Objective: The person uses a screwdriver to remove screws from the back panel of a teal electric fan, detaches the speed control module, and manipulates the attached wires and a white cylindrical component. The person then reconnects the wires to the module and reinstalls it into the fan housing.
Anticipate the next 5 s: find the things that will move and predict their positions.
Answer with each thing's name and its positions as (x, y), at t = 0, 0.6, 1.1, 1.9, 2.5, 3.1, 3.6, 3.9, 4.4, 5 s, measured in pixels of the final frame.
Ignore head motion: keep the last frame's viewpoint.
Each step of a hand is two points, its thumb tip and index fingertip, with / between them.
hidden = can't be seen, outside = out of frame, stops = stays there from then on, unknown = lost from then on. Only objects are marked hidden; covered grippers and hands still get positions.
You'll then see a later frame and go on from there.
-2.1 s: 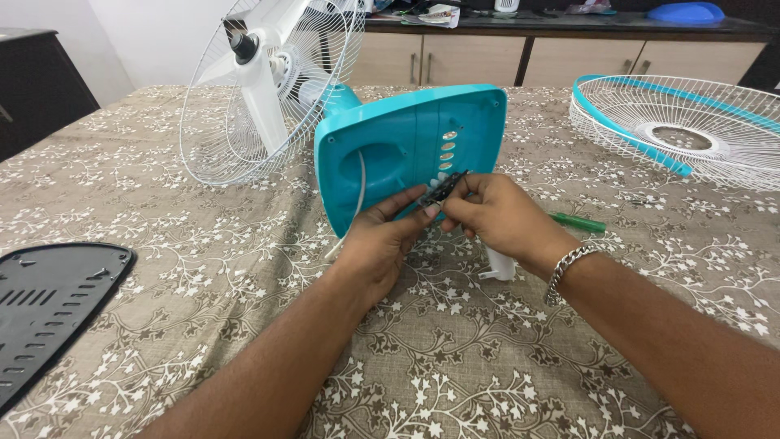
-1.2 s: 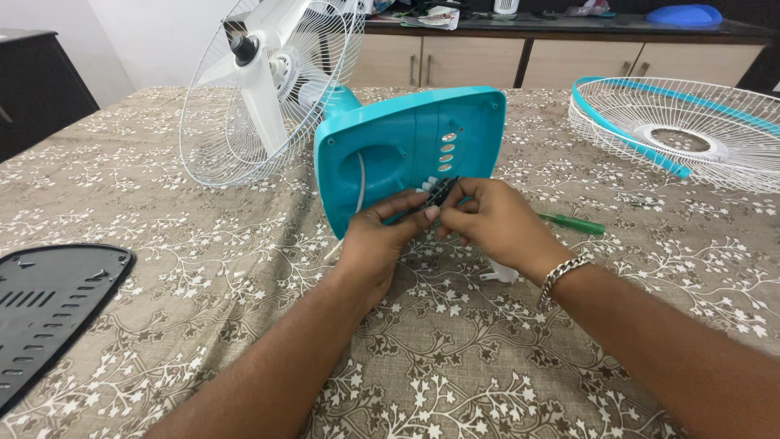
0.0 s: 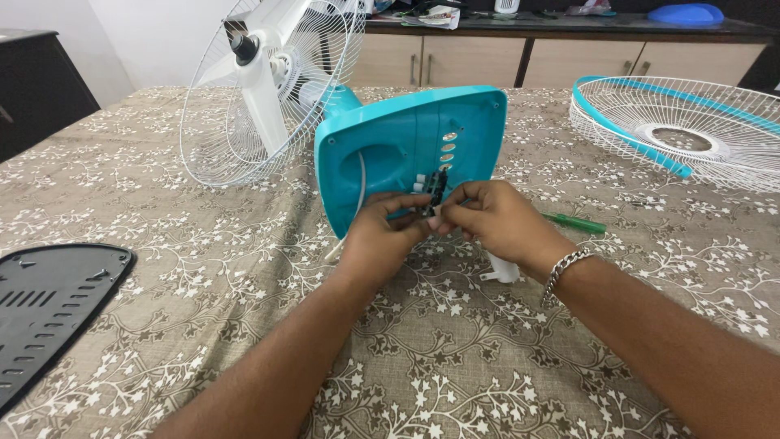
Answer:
black speed switch module with white buttons: (435, 190) (433, 203) (441, 200) (454, 170) (440, 179) (442, 219) (451, 220) (458, 217) (422, 196) (431, 204)
white cylindrical capacitor: (503, 267) (508, 263) (440, 287) (436, 284) (407, 278) (391, 273) (381, 280) (384, 280) (381, 283) (372, 285)
left hand: (435, 221)/(428, 199) (427, 221)/(421, 219) (419, 213)/(418, 212) (424, 202)/(434, 203) (441, 221)/(442, 222) (424, 211)/(427, 214) (416, 210)/(416, 209) (425, 212)/(424, 202) (421, 218)/(418, 204) (432, 240)/(434, 234)
right hand: (445, 212)/(442, 219) (447, 220)/(444, 221) (441, 221)/(450, 219) (444, 203)/(448, 163) (451, 205)/(459, 156) (444, 243)/(442, 202) (458, 186)/(436, 191) (460, 180)/(435, 196) (461, 188)/(431, 176) (466, 230)/(429, 196)

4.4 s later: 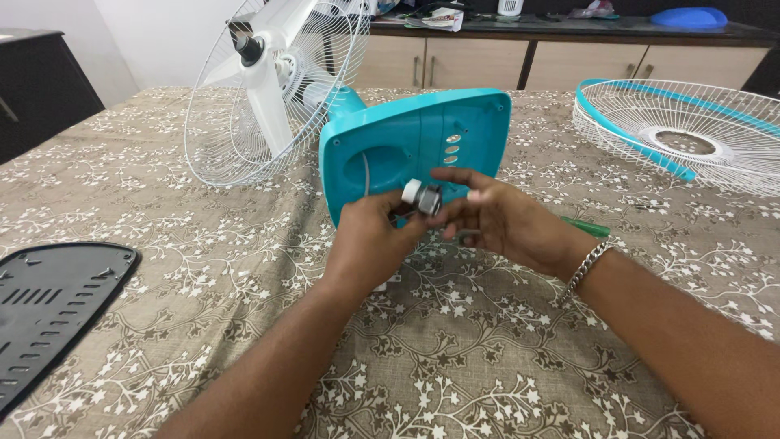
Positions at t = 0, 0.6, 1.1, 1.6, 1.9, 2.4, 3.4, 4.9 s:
black speed switch module with white buttons: (424, 198) (433, 206) (449, 226) (446, 235) (458, 229) (452, 232) (452, 223) (480, 192)
white cylindrical capacitor: (383, 284) (374, 286) (367, 288) hidden hidden hidden hidden (396, 251)
left hand: (423, 219)/(420, 206) (434, 242)/(436, 236) (429, 241)/(430, 243) (424, 229)/(422, 220) (427, 226)/(425, 216) (424, 227)/(419, 221) (424, 225)/(417, 213) (394, 263)/(409, 218)
right hand: (463, 190)/(433, 178) (468, 232)/(431, 198) (453, 259)/(440, 221) (452, 233)/(444, 221) (457, 208)/(445, 216) (462, 205)/(437, 200) (459, 217)/(434, 195) (484, 201)/(476, 164)

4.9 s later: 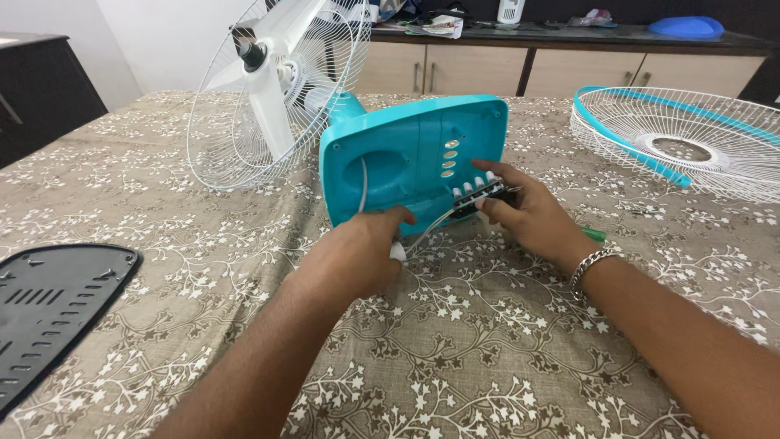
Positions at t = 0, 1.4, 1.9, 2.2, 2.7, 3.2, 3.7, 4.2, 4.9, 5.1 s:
black speed switch module with white buttons: (479, 195) (448, 167) (448, 169) (443, 166) (446, 164) (452, 163) stops
small metal screw: (104, 273) (104, 273) (104, 273) (104, 273) (151, 217) (205, 154) (461, 204) (478, 194) (465, 178) (463, 179)
left hand: (393, 264)/(409, 220) (379, 146)/(379, 106) (293, 88)/(284, 92) (128, 231)/(121, 225) (105, 274)/(90, 273) (196, 169)/(195, 174) (451, 211)/(447, 203) (445, 179)/(441, 153) (443, 184)/(437, 153) (442, 184)/(443, 143)
right hand: (482, 204)/(475, 168) (447, 178)/(470, 168) (442, 190)/(474, 194) (425, 202)/(448, 213) (432, 200)/(448, 214) (431, 191)/(432, 201) (469, 205)/(455, 209) (487, 198)/(473, 202) (469, 182)/(463, 182) (467, 184)/(462, 182)

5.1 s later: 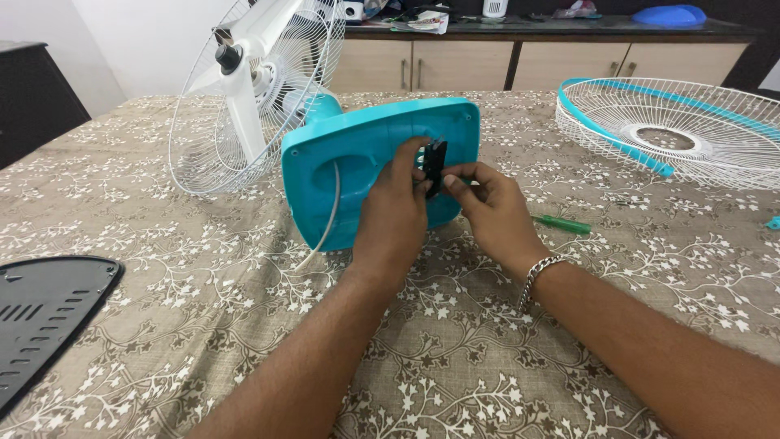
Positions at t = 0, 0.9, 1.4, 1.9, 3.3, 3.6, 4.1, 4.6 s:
small metal screw: (442, 178) (442, 173) (440, 173) (434, 151) (432, 147) stops
left hand: (423, 183)/(422, 143) (422, 152)/(417, 67) (426, 165)/(406, 110) stops
right hand: (449, 182)/(445, 181) (448, 179)/(443, 178) (450, 177)/(445, 177) (447, 159)/(441, 152) (446, 149)/(440, 153) stops

